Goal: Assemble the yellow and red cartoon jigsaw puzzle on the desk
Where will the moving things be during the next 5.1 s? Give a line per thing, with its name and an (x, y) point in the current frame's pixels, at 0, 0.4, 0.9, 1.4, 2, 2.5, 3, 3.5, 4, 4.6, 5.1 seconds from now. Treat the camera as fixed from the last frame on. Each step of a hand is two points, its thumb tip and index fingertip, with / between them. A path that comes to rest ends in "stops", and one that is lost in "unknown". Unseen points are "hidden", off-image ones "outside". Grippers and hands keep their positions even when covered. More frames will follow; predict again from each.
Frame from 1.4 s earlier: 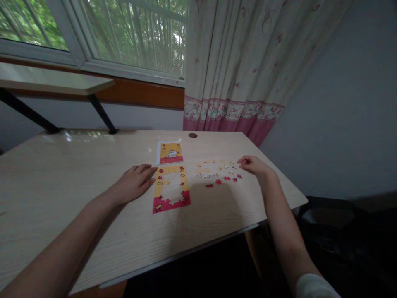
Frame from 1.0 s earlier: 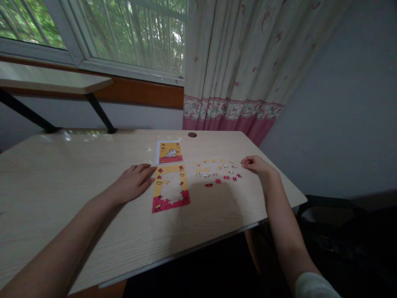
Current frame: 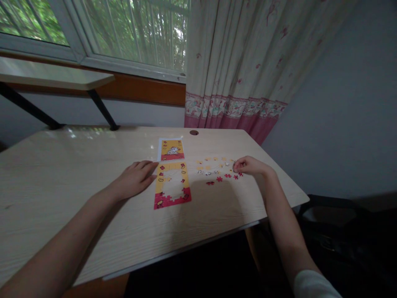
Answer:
red puzzle piece with small motif: (236, 177) (236, 177) (236, 177) (236, 177) (236, 177) (236, 177) (236, 177) (236, 177) (236, 177) (237, 177) (221, 190)
right hand: (235, 172)/(235, 172) (228, 177)/(228, 175) (227, 177)/(228, 177) (238, 168)/(239, 169) (231, 176)/(231, 173) (227, 177)/(230, 177) (233, 170)/(235, 171) (237, 179)/(236, 178) (240, 177)/(238, 176) (237, 180)/(238, 179) (225, 192)/(222, 191)

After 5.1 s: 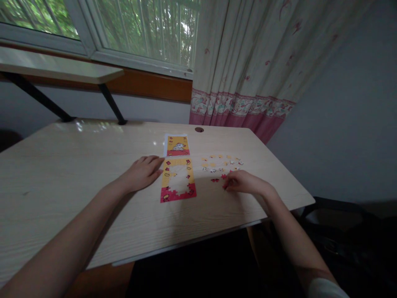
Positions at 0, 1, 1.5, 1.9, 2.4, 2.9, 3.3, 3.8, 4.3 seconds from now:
red puzzle piece with dark markings: (215, 180) (214, 181) (188, 181) (185, 188) stops
left hand: (162, 170)/(164, 160) (164, 168)/(166, 159) (184, 184)/(184, 186) (184, 189)/(183, 191) stops
right hand: (229, 190)/(225, 189) (219, 183)/(217, 181) (192, 187)/(192, 184) (190, 189)/(190, 185) (189, 190)/(189, 188) (198, 186)/(193, 187) (197, 190)/(191, 193) stops

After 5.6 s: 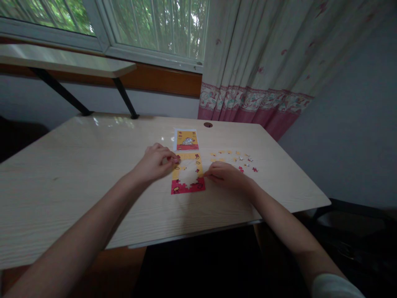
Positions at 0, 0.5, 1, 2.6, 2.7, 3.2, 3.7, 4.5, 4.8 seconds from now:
red puzzle piece with dark markings: (178, 158) (174, 161) (176, 160) (196, 183) (196, 183) (196, 182) (192, 175) (193, 181) (212, 173)
left hand: (177, 161)/(178, 162) (174, 165)/(174, 158) (177, 165)/(177, 160) (191, 186)/(193, 187) (189, 186)/(193, 187) (190, 185)/(192, 187) (188, 176)/(188, 177) (183, 172)/(180, 167) (182, 179)/(177, 156)
right hand: (209, 178)/(204, 179) (207, 183)/(197, 186) (206, 183)/(201, 183) (204, 189)/(202, 190) (204, 189)/(201, 190) (204, 191)/(200, 192) (202, 182)/(200, 184) (195, 181)/(196, 185) (215, 173)/(216, 177)

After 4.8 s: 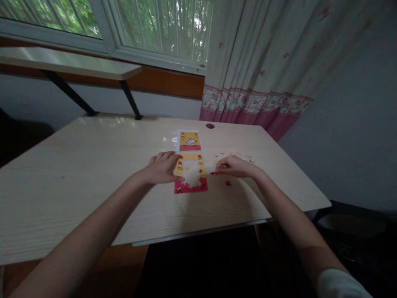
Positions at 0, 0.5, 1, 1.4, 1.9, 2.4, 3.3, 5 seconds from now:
plain red puzzle piece: (243, 170) (243, 170) (246, 171) (246, 172) (201, 173) (199, 171) (196, 184) (196, 184)
left hand: (184, 179)/(180, 157) (183, 179)/(179, 156) (183, 180)/(179, 156) (182, 179)/(180, 156) (195, 174)/(194, 177) (196, 173)/(194, 178) (195, 186)/(192, 185) (196, 184)/(189, 181)
right hand: (217, 174)/(218, 177) (246, 167)/(246, 171) (248, 174)/(248, 174) (250, 175)/(251, 176) (204, 174)/(204, 172) (212, 169)/(211, 168) (206, 186)/(201, 188) (206, 185)/(203, 187)

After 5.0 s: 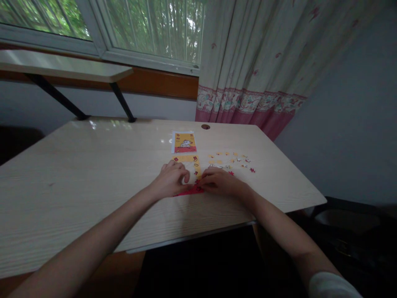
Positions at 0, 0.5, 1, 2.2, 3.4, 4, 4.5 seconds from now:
plain red puzzle piece: (231, 173) (231, 173) (231, 173) (232, 175) (186, 183) (189, 182) (187, 186)
left hand: (193, 186)/(185, 183) (172, 165)/(170, 160) (172, 173)/(170, 162) (175, 189)/(175, 157) stops
right hand: (203, 187)/(199, 188) (234, 154)/(232, 155) (234, 173)/(234, 171) (232, 178)/(233, 174) (188, 187)/(186, 187) (188, 183)/(190, 181) (189, 186)/(191, 187)

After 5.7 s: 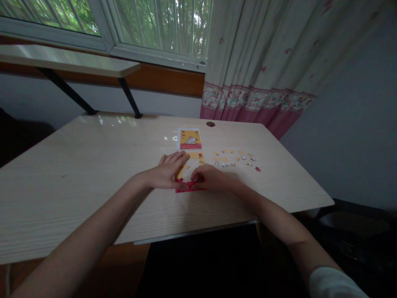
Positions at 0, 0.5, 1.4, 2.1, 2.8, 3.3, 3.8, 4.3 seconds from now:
plain red puzzle piece: (191, 183) (192, 182) (191, 185) (196, 165) (196, 171) (193, 184) (190, 184) (189, 185)
left hand: (187, 187)/(188, 156) (187, 185)/(190, 159) (188, 183)/(191, 159) (193, 167)/(193, 167) (188, 169)/(189, 152) (181, 190)/(183, 156) stops
right hand: (193, 188)/(194, 183) (196, 182)/(194, 183) (196, 186)/(193, 186) (196, 165)/(197, 164) (197, 174)/(198, 171) (196, 189)/(196, 184) (195, 187)/(194, 187) (193, 189)/(191, 189)

